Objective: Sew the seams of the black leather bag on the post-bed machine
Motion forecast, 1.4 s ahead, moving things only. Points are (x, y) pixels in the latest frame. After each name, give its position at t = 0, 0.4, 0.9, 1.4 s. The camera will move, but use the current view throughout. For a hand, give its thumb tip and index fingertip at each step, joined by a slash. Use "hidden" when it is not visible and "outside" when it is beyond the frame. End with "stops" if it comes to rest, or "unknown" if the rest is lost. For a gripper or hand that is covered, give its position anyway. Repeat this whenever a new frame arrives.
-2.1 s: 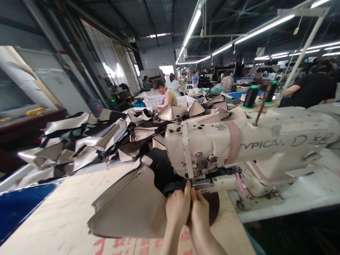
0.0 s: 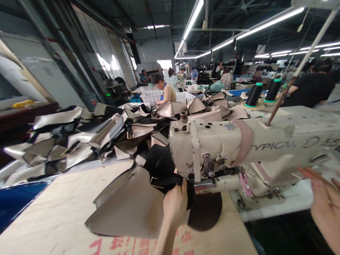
black and beige leather bag: (139, 197) (139, 196) (142, 191) (142, 189)
left hand: (181, 190)/(184, 183) (182, 189)/(184, 186) (182, 178)/(183, 184) (180, 180)/(183, 181)
right hand: (303, 193)/(299, 180) (191, 193)/(195, 209) (193, 183)/(193, 200) (269, 191)/(266, 187)

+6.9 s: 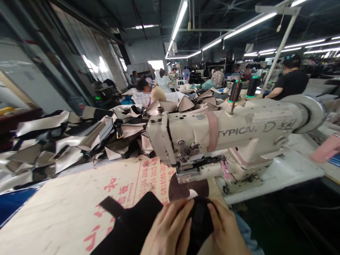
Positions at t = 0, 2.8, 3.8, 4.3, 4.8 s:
black and beige leather bag: (154, 228) (192, 220) (188, 235) (185, 243) (188, 253)
left hand: (191, 225)/(197, 202) (179, 202)/(183, 191) unknown
right hand: (212, 206)/(203, 202) (193, 195)/(185, 186) (196, 227)/(186, 229) (189, 222)/(181, 221) (187, 223)/(180, 226)

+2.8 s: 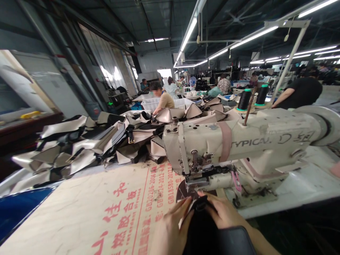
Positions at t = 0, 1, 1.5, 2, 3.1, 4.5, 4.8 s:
black and beige leather bag: (205, 232) (201, 249) outside outside outside (156, 216) (157, 213)
right hand: (205, 205)/(196, 195) (210, 241)/(199, 241) (202, 234)/(194, 232) (200, 235)/(193, 237) (190, 227)/(188, 233) unknown

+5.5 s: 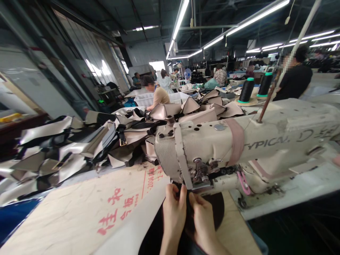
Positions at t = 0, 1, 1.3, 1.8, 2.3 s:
black and beige leather bag: (154, 228) (156, 231) (160, 227) (164, 231) (169, 229)
right hand: (190, 193)/(185, 196) (202, 197)/(199, 200) (301, 182)/(303, 167) (304, 192)/(303, 177) (196, 208)/(197, 214)

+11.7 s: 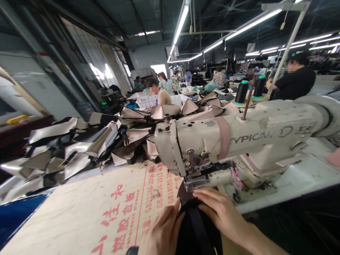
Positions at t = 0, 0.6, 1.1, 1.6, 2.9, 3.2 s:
black and beige leather bag: (195, 230) (198, 229) (198, 228) (199, 227) (206, 236) (205, 234)
left hand: (180, 217)/(183, 205) (185, 218)/(193, 211) (185, 222)/(195, 214) (188, 222)/(196, 219) (194, 214)/(200, 211) (191, 217)/(200, 207)
right hand: (202, 207)/(193, 197) (201, 212)/(192, 209) (204, 218)/(195, 215) (199, 220)/(196, 215) (211, 213)/(203, 212) (211, 211)/(204, 212)

